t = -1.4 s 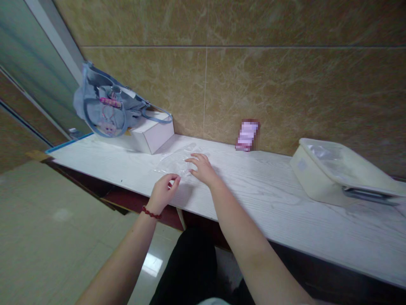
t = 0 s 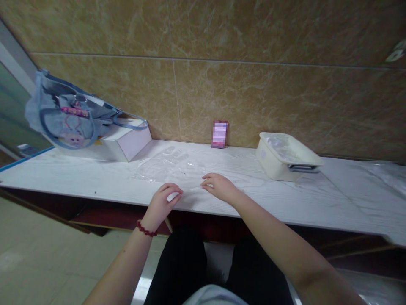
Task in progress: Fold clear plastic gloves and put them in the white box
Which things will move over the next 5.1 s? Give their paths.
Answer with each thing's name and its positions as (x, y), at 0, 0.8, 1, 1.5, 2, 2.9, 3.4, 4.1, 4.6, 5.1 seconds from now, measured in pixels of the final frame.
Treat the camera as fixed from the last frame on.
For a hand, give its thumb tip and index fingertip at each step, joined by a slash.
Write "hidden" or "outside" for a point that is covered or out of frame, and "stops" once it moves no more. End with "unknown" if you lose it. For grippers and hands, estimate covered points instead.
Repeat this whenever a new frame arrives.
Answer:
clear plastic glove: (184, 171) (208, 171) (212, 162) (221, 146) (224, 140) (228, 127) (224, 153) (221, 170) (222, 171) (220, 168)
left hand: (182, 194)/(183, 192) (200, 153)/(197, 157) (205, 143)/(202, 146) (213, 125)/(210, 126) (216, 117)/(214, 119) (217, 113)/(215, 114) (214, 164)/(211, 164) (208, 187)/(208, 187) (206, 193)/(206, 193) (220, 174)/(222, 173)
right hand: (203, 186)/(200, 187) (227, 159)/(226, 159) (230, 147)/(230, 148) (234, 126)/(235, 127) (238, 120)/(238, 122) (245, 117)/(242, 118) (238, 164)/(234, 163) (235, 186)/(232, 184) (238, 195)/(234, 191) (225, 171)/(220, 170)

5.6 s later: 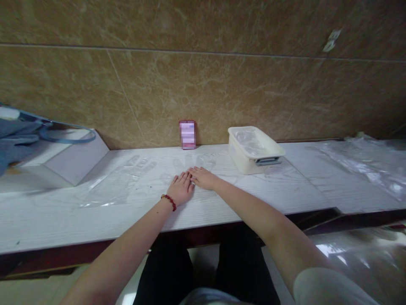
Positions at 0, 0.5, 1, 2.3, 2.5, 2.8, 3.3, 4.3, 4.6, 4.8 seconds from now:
left hand: (193, 185)/(191, 175) (190, 185)/(187, 173) (179, 172)/(176, 164) (192, 165)/(193, 158) (190, 164)/(191, 157) (187, 160)/(189, 155) (194, 160)/(193, 155) (174, 175)/(172, 166) (183, 183)/(182, 169) (185, 183)/(183, 168)
right hand: (191, 180)/(187, 171) (194, 172)/(194, 162) (194, 169)/(195, 159) (194, 169)/(195, 159) unknown

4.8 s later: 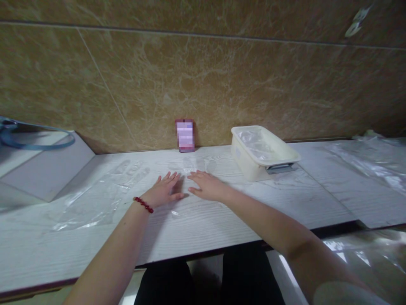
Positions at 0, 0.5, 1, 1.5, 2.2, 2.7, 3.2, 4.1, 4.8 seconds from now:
left hand: (184, 195)/(181, 175) (180, 193)/(180, 178) (166, 184)/(162, 173) (163, 186)/(161, 175) (193, 178)/(195, 169) (188, 171)/(192, 167) (173, 161)/(175, 158) (160, 183)/(159, 187) (159, 186)/(158, 187)
right hand: (190, 189)/(188, 177) (190, 210)/(187, 190) (189, 209)/(185, 190) (188, 234)/(176, 215) (189, 239)/(176, 221) stops

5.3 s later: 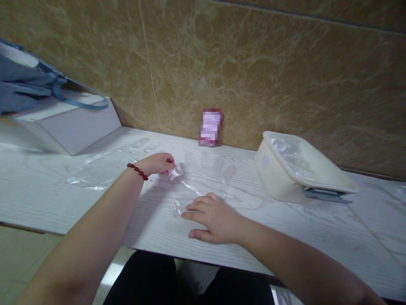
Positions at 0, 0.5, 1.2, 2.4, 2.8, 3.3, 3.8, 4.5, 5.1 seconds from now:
left hand: (175, 167)/(173, 169) (183, 168)/(180, 170) (189, 163)/(186, 170) (186, 183)/(191, 172) (186, 188)/(190, 172) (186, 190)/(189, 170) unknown
right hand: (189, 239)/(182, 217) (203, 186)/(201, 180) (190, 174)/(187, 164) (203, 178)/(196, 178) (198, 173)/(199, 177) (201, 176)/(199, 173) (199, 176)/(200, 173) (197, 172)/(198, 171) (198, 171)/(198, 170)

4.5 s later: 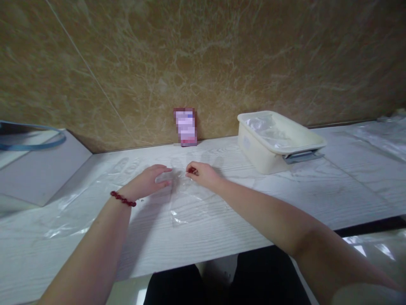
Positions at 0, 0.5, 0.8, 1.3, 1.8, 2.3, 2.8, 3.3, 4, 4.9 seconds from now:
left hand: (171, 183)/(172, 172) (174, 182)/(176, 185) (179, 186)/(177, 183) (174, 185)/(177, 178) (177, 189)/(178, 176) (175, 189)/(178, 178) (175, 196)/(178, 183) (174, 201)/(177, 184) (175, 201)/(178, 185) (176, 203)/(177, 184)

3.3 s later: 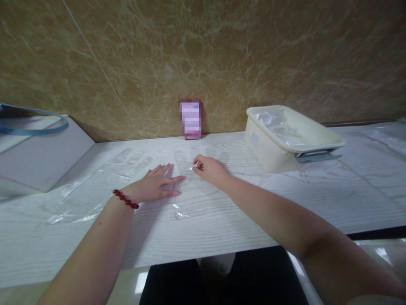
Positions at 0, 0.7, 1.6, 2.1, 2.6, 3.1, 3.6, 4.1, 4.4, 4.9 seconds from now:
right hand: (194, 169)/(193, 165) (194, 169)/(194, 165) (195, 168)/(194, 167) (196, 167)/(194, 168) (185, 182)/(184, 175) (193, 179)/(193, 168) (198, 176)/(197, 167) (197, 176)/(197, 167) unknown

